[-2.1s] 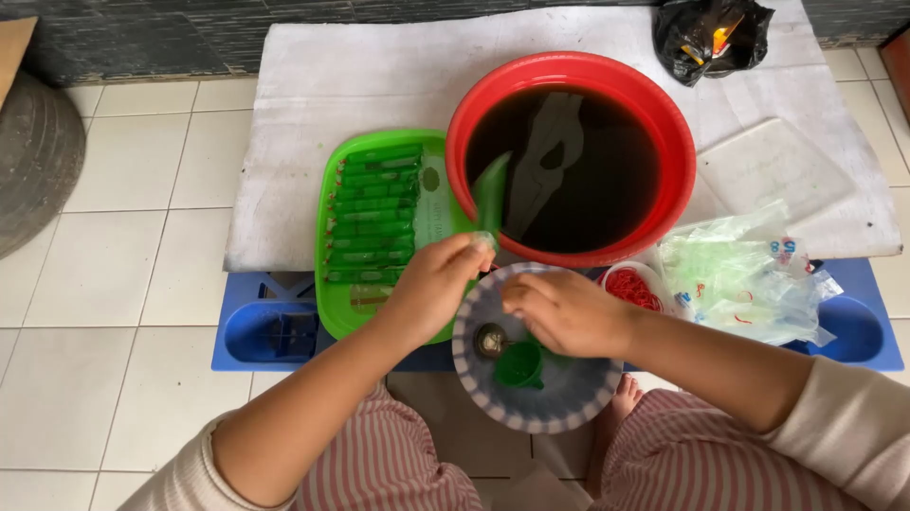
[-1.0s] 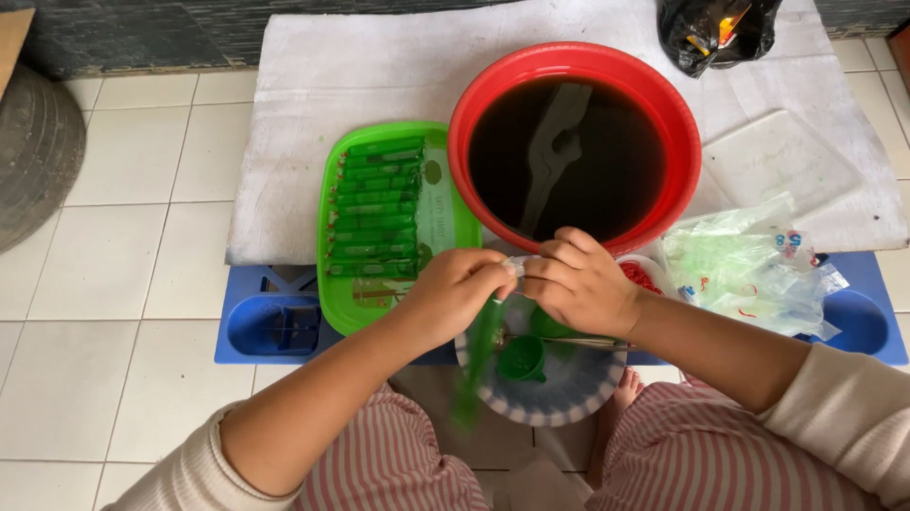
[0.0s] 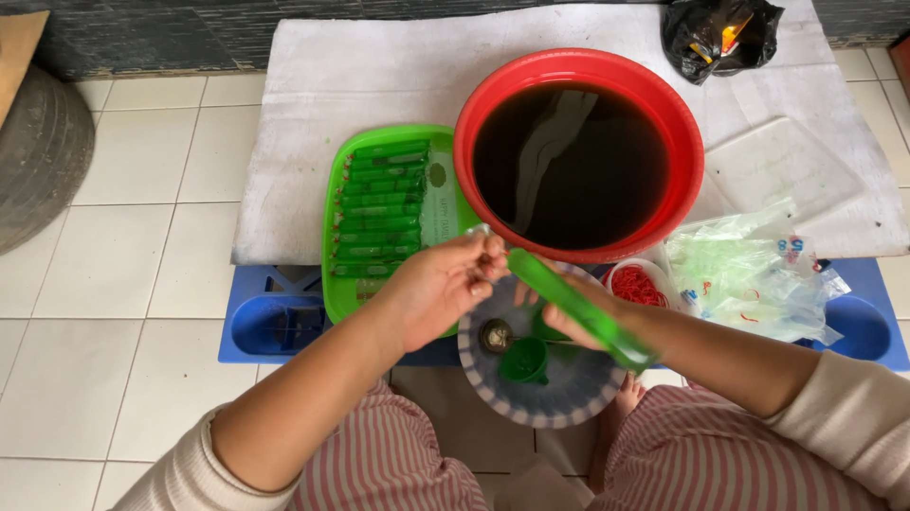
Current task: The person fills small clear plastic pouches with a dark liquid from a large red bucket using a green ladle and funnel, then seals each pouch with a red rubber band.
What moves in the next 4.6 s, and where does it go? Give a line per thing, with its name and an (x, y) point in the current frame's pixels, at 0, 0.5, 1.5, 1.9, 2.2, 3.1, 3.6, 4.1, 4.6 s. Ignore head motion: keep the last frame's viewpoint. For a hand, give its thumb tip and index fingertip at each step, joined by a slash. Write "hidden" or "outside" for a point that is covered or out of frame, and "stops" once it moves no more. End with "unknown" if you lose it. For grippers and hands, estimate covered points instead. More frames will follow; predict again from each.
green liquid-filled plastic pouch: (572, 302) (560, 360) (522, 332) (512, 328) (482, 316) (518, 271) (495, 263) (487, 234) (493, 284)
red rubber band: hidden hidden hidden hidden hidden (517, 237) (516, 229) (513, 220) (525, 267)
left hand: (486, 237)/(496, 252) (504, 268)/(498, 287) (532, 339)/(529, 341) (534, 353)/(548, 355) (481, 268)/(504, 303) (481, 218)/(505, 236) (488, 218)/(507, 227) (484, 222)/(497, 223) (492, 243)/(505, 240)
right hand: (542, 314)/(513, 281) (524, 308)/(534, 310) (524, 260)/(518, 304) (524, 277)/(519, 311) (544, 242)/(529, 279) (553, 191)/(556, 241) (547, 200)/(533, 223) (528, 222)/(496, 210) (534, 258)/(513, 257)

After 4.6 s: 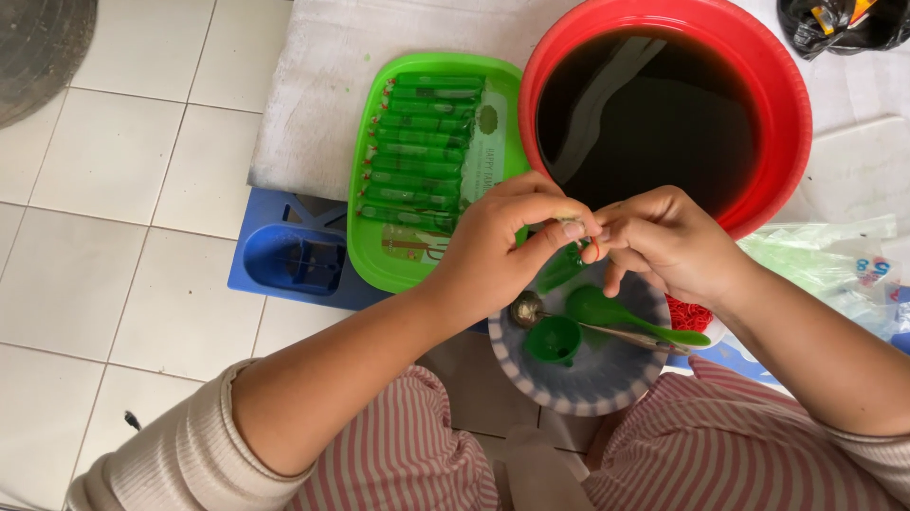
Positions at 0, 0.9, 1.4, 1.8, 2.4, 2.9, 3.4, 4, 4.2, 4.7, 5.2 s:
green liquid-filled plastic pouch: (560, 264) (584, 288) (587, 262) (571, 274) (577, 264) (545, 265) (466, 177) (408, 230) (405, 233) (415, 238) (412, 230)
red rubber band: (594, 247) (600, 285) (597, 250) (592, 253) (584, 256) (566, 242) (482, 165) hidden hidden hidden hidden
left hand: (582, 220)/(598, 219) (611, 252)/(626, 265) (578, 246)/(590, 249) (579, 244)/(584, 253) (579, 254)/(576, 259) (560, 235)/(562, 224) (485, 175)/(485, 151) (362, 217)/(357, 211) (364, 229)/(351, 225) (380, 252)/(383, 223) (414, 263)/(389, 224)
right hand: (607, 239)/(582, 233) (605, 278)/(591, 287) (605, 251)/(599, 255) (601, 255)/(597, 257) (587, 279)/(601, 267) (569, 250)/(565, 244) (476, 168)/(476, 156) (453, 256)/(450, 238) (452, 262)/(441, 240) (455, 257)/(456, 239) (456, 243)/(455, 228)

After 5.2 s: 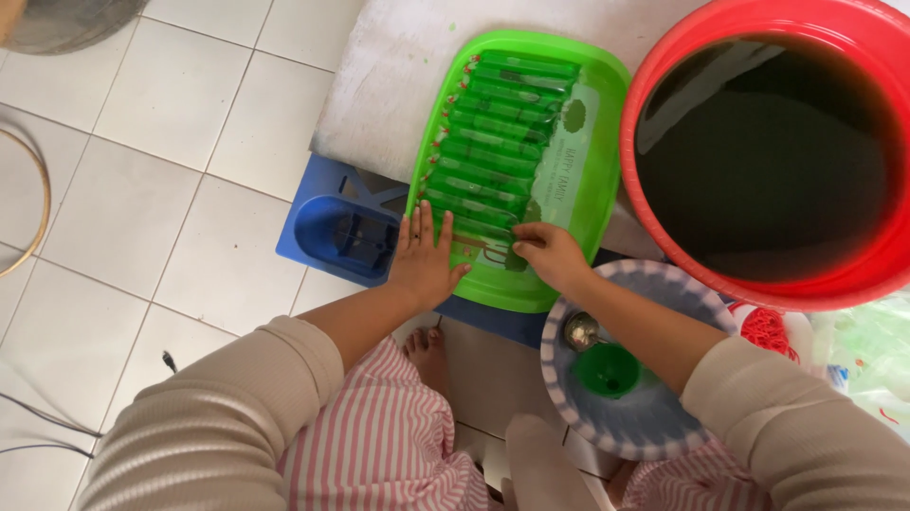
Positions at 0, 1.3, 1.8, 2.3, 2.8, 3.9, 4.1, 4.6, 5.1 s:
green plastic funnel: (607, 370) (607, 370) (607, 370) (607, 370) (599, 366) (744, 362) (736, 356) (781, 380) outside
clear plastic pouch: hidden hidden (890, 373) (727, 364) (671, 268) (678, 289) (670, 297) (709, 289) (702, 274)
clear plastic pouch: hidden hidden hidden hidden hidden hidden hidden (779, 332) (798, 349)
left hand: (468, 262)/(447, 215) (685, 391)/(732, 354) (730, 358)/(727, 377) (728, 289)/(754, 295) (689, 254)/(694, 247) (699, 318)/(695, 304) (696, 340)/(694, 327) (737, 319)/(733, 298) (722, 268)/(722, 267)
right hand: (515, 247)/(516, 230) (816, 394)/(832, 380) (908, 399)/(904, 390) (723, 416)/(720, 404) (627, 396)/(613, 381) (790, 361)/(774, 351) (788, 350)/(767, 341) (836, 377)/(807, 374) outside

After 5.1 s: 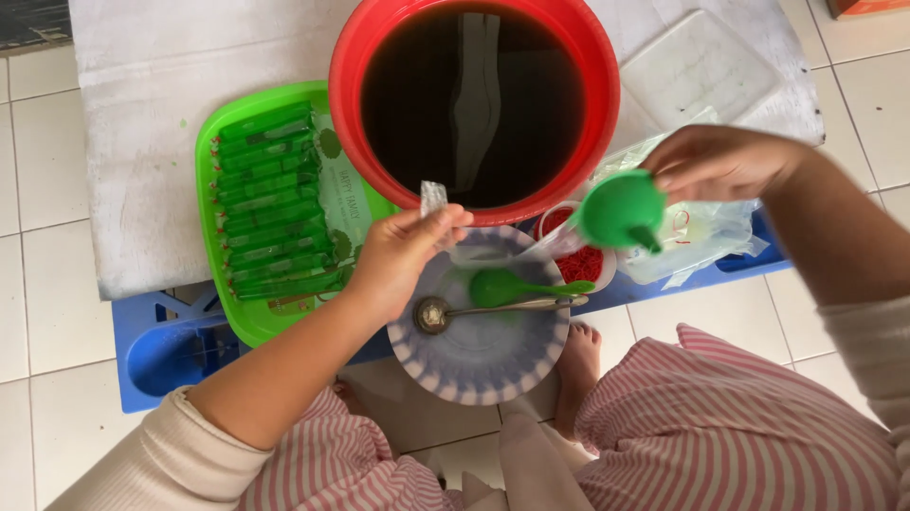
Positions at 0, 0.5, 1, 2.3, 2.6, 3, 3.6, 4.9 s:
green plastic funnel: (623, 212) (693, 171) (569, 139) (486, 222) (489, 218) (461, 263) (433, 199) (426, 193)
green plastic ladle: (510, 290) (510, 290) (510, 290) (510, 290) (510, 290) (510, 290) (510, 290) (550, 131)
clear plastic pouch: (444, 227) (431, 238) (467, 272) (441, 287) (440, 291) (453, 286) (472, 278) hidden
left hand: (447, 216)/(460, 211) (427, 212)/(442, 205) (475, 260)/(489, 249) (452, 293)/(459, 258) (451, 294)/(458, 262) (457, 282)/(423, 300) (430, 253)/(428, 243) (411, 237)/(411, 226)
right hand: (659, 187)/(637, 205) (703, 153)/(698, 153) (628, 172)/(625, 165) (553, 258)/(548, 252) (557, 265)/(549, 254) (512, 303)/(498, 303) (501, 280)/(510, 277) (614, 127)/(598, 127)

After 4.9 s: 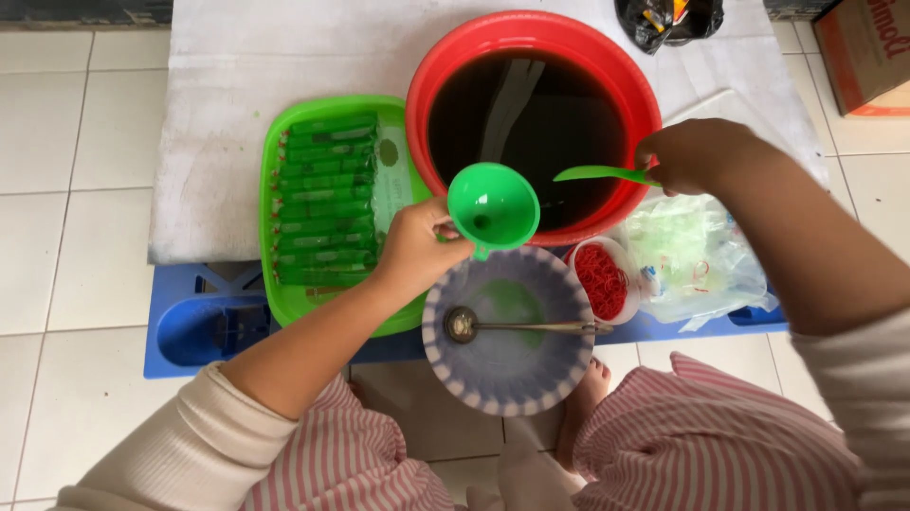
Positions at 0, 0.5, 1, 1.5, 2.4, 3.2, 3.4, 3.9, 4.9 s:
green plastic funnel: (492, 207) (482, 209) (474, 212) (471, 212) (473, 204) (467, 204) (473, 202) (477, 202) (463, 204)
green plastic ladle: (597, 173) (524, 178) (490, 104) hidden hidden hidden hidden (511, 121) (508, 173)
left hand: (469, 245)/(473, 235) (477, 239)/(473, 229) (478, 233)/(467, 229) (473, 233)/(465, 225) (479, 234)/(469, 220) (473, 231)/(465, 216) (473, 227)/(468, 214) (480, 231)/(474, 215) (468, 228)/(458, 217)
right hand: (661, 177)/(644, 176) (544, 177)/(529, 183) (503, 129)/(501, 133) (565, 104)/(570, 106) (481, 153)/(494, 155) (558, 123)/(564, 129) (561, 141)/(572, 145) (530, 133)/(533, 138) (501, 156)/(517, 164)

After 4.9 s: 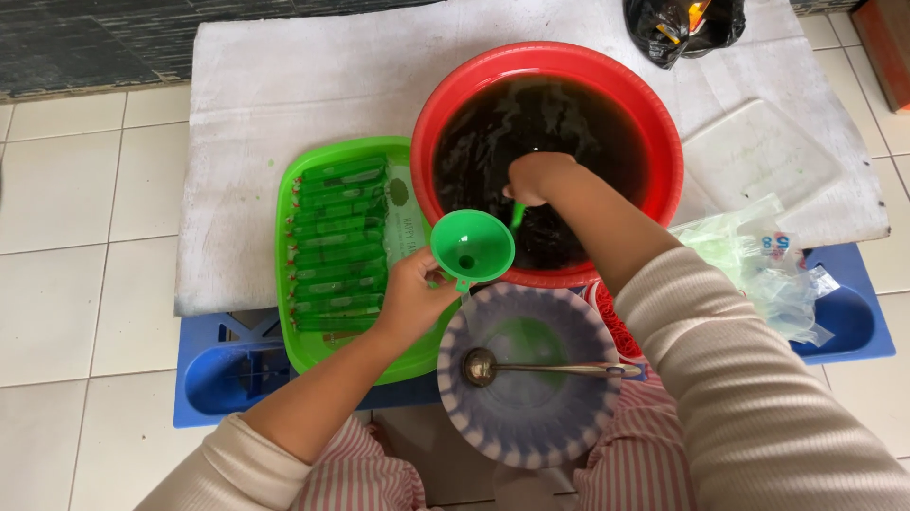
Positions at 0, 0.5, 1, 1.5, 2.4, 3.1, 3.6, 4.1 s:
green plastic funnel: (472, 247) (470, 246) (469, 241) (495, 237) (470, 230) (465, 225) (479, 228) (484, 236)
green plastic ladle: (518, 213) (487, 143) (494, 167) (502, 192) (564, 179) (522, 226) (549, 151) (499, 198)
left hand: (478, 272)/(468, 261) (477, 274)/(467, 257) (468, 273)/(468, 253) (497, 268)/(489, 253) (479, 264)/(471, 248) (475, 260)/(464, 244) (483, 267)/(475, 250) (488, 260)/(485, 245)
right hand: (512, 188)/(530, 194) (511, 152)/(518, 149) (596, 157)/(596, 148) (523, 188)/(535, 194) (617, 181)/(609, 177) (567, 206)/(558, 212) (620, 136)/(607, 143) (594, 168)/(557, 172)

